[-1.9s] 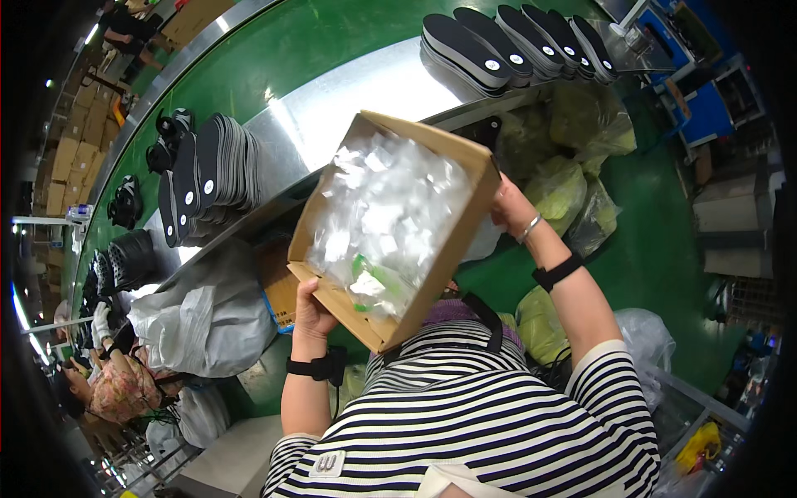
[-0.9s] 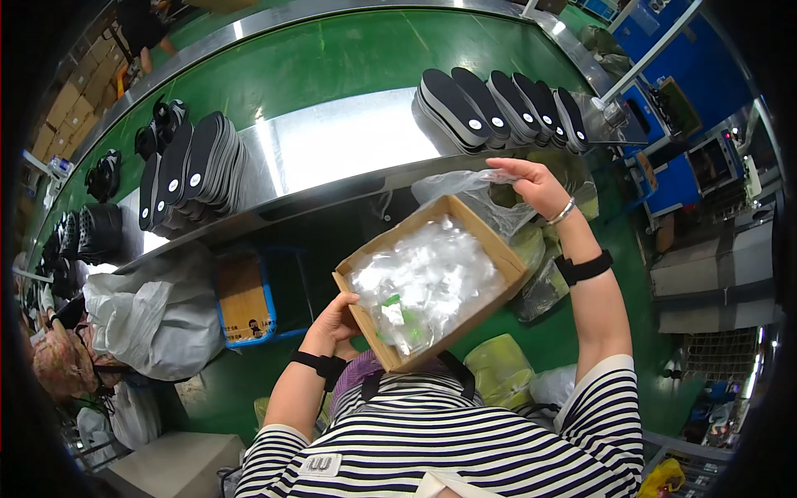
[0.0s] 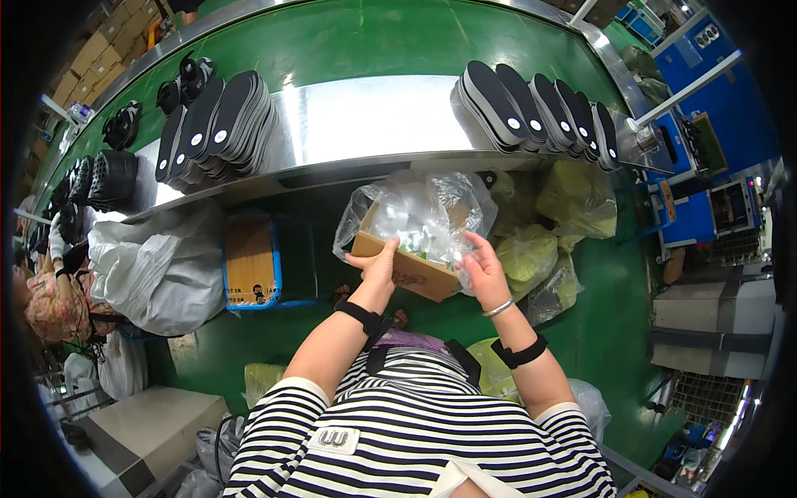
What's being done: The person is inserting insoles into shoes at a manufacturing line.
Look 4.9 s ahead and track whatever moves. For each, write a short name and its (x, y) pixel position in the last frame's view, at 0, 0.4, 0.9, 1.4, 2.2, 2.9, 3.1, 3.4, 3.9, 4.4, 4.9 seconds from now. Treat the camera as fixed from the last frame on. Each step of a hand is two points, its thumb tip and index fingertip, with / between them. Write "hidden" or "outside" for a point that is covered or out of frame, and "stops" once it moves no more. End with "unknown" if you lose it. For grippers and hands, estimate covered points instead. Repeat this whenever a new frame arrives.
open cardboard box: (408, 255) (396, 243) (401, 247) (411, 249) (412, 248) (406, 244) (396, 250) (383, 251) (241, 281) (95, 201) (127, 166)
clear plastic bag: (417, 218) (428, 238) (423, 262) (433, 277) (437, 279) (439, 289) (444, 300) (450, 297) (414, 285) (372, 270) (342, 259)
left hand: (395, 239)/(350, 253) (411, 238)/(356, 205) (418, 268)/(400, 216) (432, 274)/(422, 220) (426, 265)/(405, 211) (411, 251)/(369, 203) (375, 242)/(325, 217) (336, 252)/(302, 243) (203, 322)/(222, 301) (93, 261)/(115, 245) (115, 219)/(138, 213)
right hand: (464, 259)/(457, 245) (447, 261)/(439, 249) (452, 274)/(446, 259) (457, 269)/(453, 253) (462, 272)/(458, 256) (460, 273)/(457, 257) (468, 275)/(465, 260) (484, 279)/(481, 262) (496, 280)/(495, 261) (466, 264)/(467, 245) (437, 276)/(442, 258)

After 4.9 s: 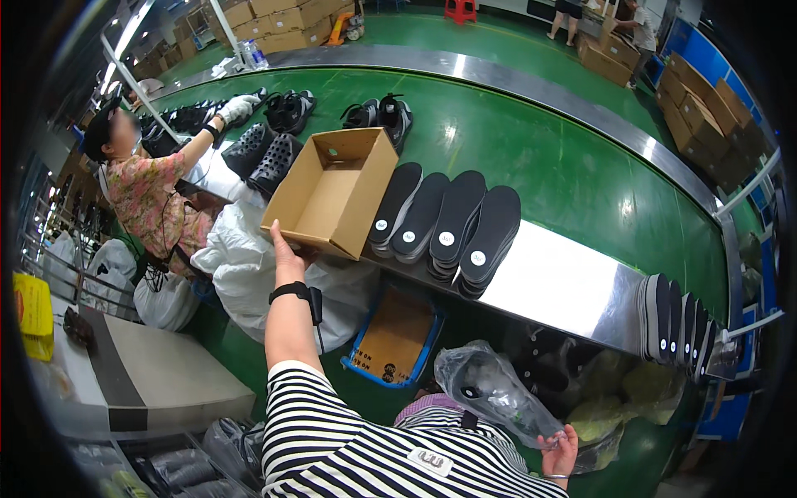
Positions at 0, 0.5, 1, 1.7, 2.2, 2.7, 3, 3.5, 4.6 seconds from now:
open cardboard box: (331, 193) (330, 199) (361, 210) stops
clear plastic bag: (493, 392) (480, 389) (483, 388) (523, 434) (548, 476) (527, 496) (534, 494) (530, 491) (536, 466)
left hand: (273, 221)/(296, 224) (280, 223)/(293, 231) (269, 242)/(280, 244) (501, 384)/(501, 382) (531, 486)/(539, 485) (517, 454)/(523, 447) (476, 412)/(473, 405) (482, 400)/(480, 395) (482, 372)/(481, 372)
right hand: (562, 438)/(569, 426) (551, 431)/(556, 420) (542, 434)/(544, 423) (541, 480)/(551, 470) (514, 470)/(531, 461) (531, 486)/(535, 483) outside/(534, 497) outside (543, 482)/(540, 481)

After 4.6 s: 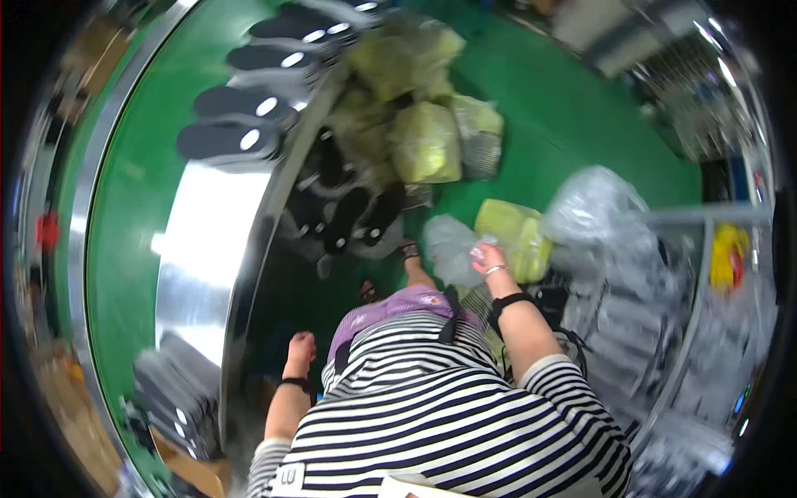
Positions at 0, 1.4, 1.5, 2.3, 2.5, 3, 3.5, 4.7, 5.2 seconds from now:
clear plastic bag: (453, 249) (444, 244) (443, 244) (443, 251) (452, 242) (437, 209) (378, 110) hidden hidden
left hand: (312, 339)/(313, 338) (358, 354)/(356, 355) (358, 359)/(356, 361) (350, 367)/(348, 369) (387, 297)/(371, 280) (405, 180)/(410, 172) (340, 116)/(344, 115) outside (209, 288)/(202, 276)
right hand: (479, 242)/(479, 240) (487, 254)/(500, 244) (487, 256)/(501, 246) (468, 261)/(466, 263) (473, 235)/(472, 236) (478, 211)/(471, 200) (500, 293)/(497, 294) (305, 160)/(301, 155) (260, 163)/(245, 133)

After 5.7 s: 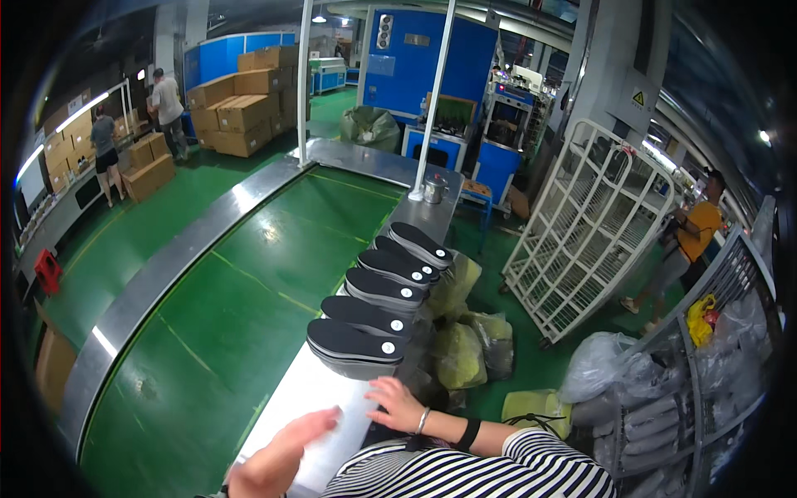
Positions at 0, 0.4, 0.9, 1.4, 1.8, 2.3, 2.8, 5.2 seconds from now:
left hand: (274, 447)/(326, 416) outside/(567, 489) (556, 408)/(552, 409) (573, 418)/(561, 428) (547, 440)/(533, 448) (564, 477)/(550, 479) (585, 497)/(572, 494) unknown
right hand: (368, 414)/(366, 396) (421, 460)/(418, 460) (518, 481)/(520, 479) outside outside outside outside unknown

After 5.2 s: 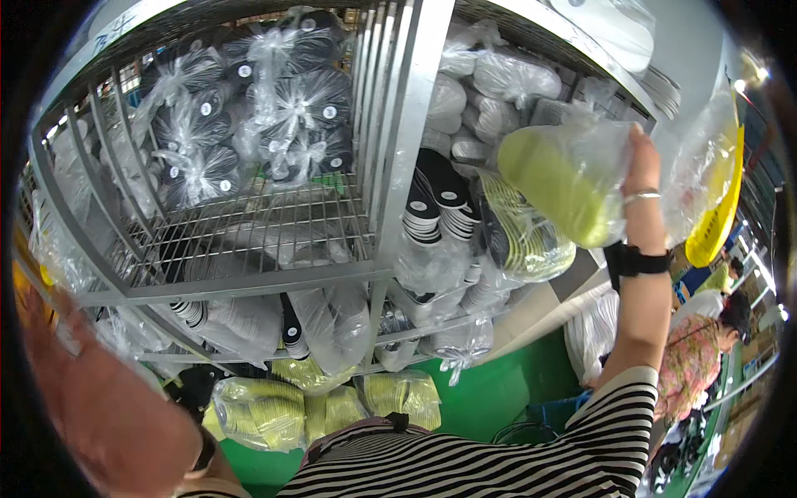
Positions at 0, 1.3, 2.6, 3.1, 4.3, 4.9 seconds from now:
bag of yellow insoles: (568, 181) (670, 399) (420, 428) (194, 371) (301, 211) (301, 211)
bag of yellow insoles: (527, 239) (583, 264) (317, 240) hidden (349, 263) (349, 263)
right hand: (636, 123)/(625, 127) (731, 370)/(718, 358) unknown

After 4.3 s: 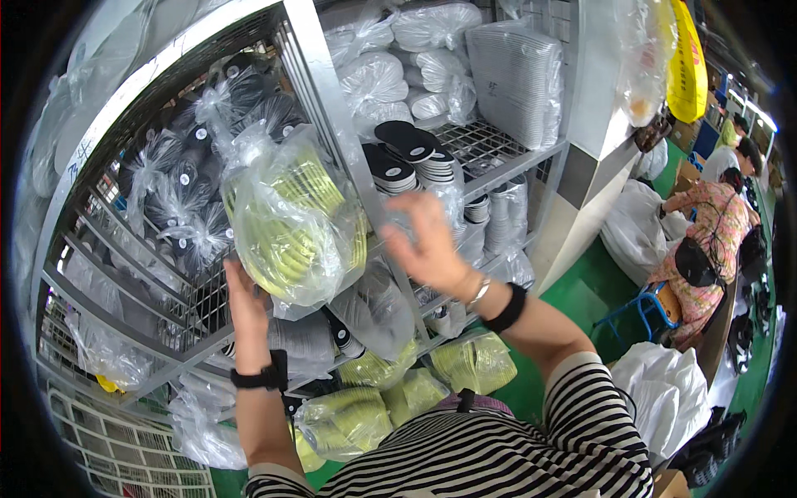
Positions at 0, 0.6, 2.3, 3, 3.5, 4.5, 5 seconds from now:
stack of black insoles: (416, 151) (408, 144) (470, 133) (487, 126) stops
stack of black insoles: (389, 171) (389, 171) (389, 171) (383, 161) (471, 122) (476, 143) (411, 154)
clear bag with gray insoles: (436, 205) (436, 205) (436, 205) (436, 205) (459, 185) (459, 207) (460, 246)
left hand: (228, 263)/(245, 252) (269, 299)/(244, 293) (254, 308)/(246, 302) (441, 242)/(414, 206) (476, 257)/(466, 237) (433, 235)/(405, 228) (432, 286)/(409, 276)
right hand: (387, 235)/(392, 205) (405, 151)/(416, 132) (494, 168)/(480, 135) (405, 188)/(390, 158) (505, 124)/(492, 120) (513, 148)/(498, 143) (439, 177)/(423, 145)

